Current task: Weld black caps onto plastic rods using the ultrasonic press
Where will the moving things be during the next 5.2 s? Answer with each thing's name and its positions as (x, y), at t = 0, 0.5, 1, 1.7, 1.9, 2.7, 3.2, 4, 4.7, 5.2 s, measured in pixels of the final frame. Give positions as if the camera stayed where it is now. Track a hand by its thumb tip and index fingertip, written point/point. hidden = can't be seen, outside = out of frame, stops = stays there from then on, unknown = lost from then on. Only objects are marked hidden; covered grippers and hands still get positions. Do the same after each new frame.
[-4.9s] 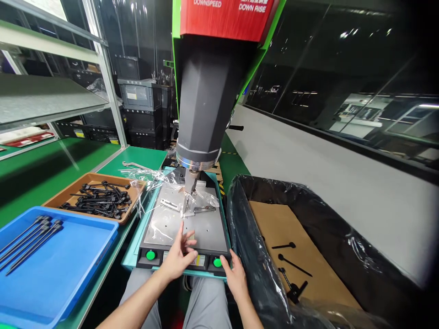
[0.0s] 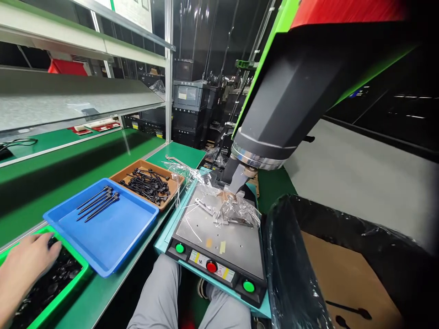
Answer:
black plastic rod with round head: hidden hidden hidden (213, 284) (212, 279) (223, 273) (259, 240) (232, 215) (229, 202) (228, 203)
small black round cap: hidden hidden (159, 246) (202, 271) (212, 273) hidden hidden hidden hidden hidden
clear plastic film sheet: (225, 207) (225, 207) (225, 207) (225, 207) (225, 207) (225, 207) (225, 207) (228, 202) (224, 197) (221, 196)

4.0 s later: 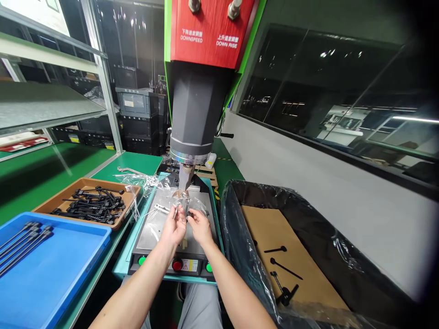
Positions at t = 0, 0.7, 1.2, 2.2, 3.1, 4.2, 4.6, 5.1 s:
black plastic rod with round head: (187, 212) (184, 200) stops
left hand: (174, 208)/(176, 207) (176, 206)/(176, 205) (174, 208)/(174, 206) (175, 212)/(175, 212) (165, 216)/(164, 216) (151, 219)/(149, 216) (153, 221)/(153, 220) (152, 228)/(153, 229)
right hand: (189, 217)/(188, 210) (185, 196)/(182, 193) (181, 195)/(182, 191) (186, 199)/(188, 192) (207, 201)/(202, 201) (205, 198)/(204, 197) (206, 199)/(202, 200) (208, 200)/(201, 203)

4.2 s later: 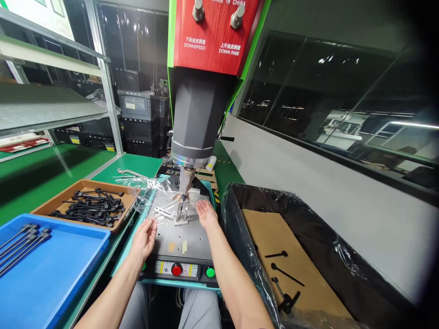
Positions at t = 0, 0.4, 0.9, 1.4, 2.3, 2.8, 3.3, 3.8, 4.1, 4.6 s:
black plastic rod with round head: (182, 204) (182, 204) (182, 204) (182, 204) (182, 204) (182, 204) (182, 204) (182, 204) (184, 209) (178, 242)
left hand: (151, 222)/(149, 219) (152, 225)/(153, 223) (151, 232)/(152, 232) (138, 258)/(129, 249) (141, 265)/(134, 252) (148, 258)/(141, 243) (185, 238)/(171, 213) (182, 225)/(173, 203) (178, 220)/(169, 202) (179, 247)/(183, 238)
right hand: (206, 202)/(204, 201) (206, 202)/(202, 203) (208, 204)/(201, 207) (217, 262)/(227, 253) (212, 276)/(223, 262) (217, 270)/(223, 262) (188, 227)/(188, 221) (182, 199)/(183, 194) (184, 209)/(185, 203) (177, 243)/(179, 234)

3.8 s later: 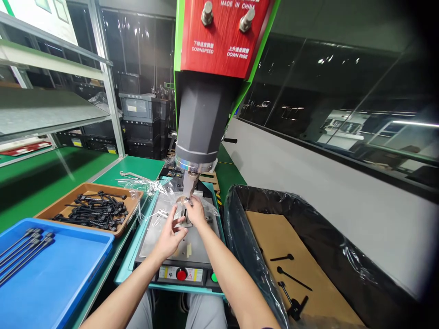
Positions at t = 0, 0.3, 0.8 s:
black plastic rod with round head: (187, 207) (190, 212) (185, 246)
left hand: (187, 228)/(178, 206) (183, 223)/(173, 204) (185, 251)/(188, 242)
right hand: (186, 201)/(187, 196) (189, 212)/(189, 206) (182, 247)/(185, 238)

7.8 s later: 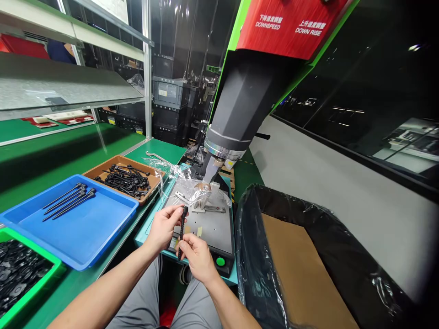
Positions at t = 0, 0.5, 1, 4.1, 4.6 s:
small black round cap: hidden hidden hidden outside (134, 215)
left hand: (183, 209)/(185, 206) (187, 217)/(186, 206) (188, 218)/(189, 209) outside (137, 217)/(134, 215)

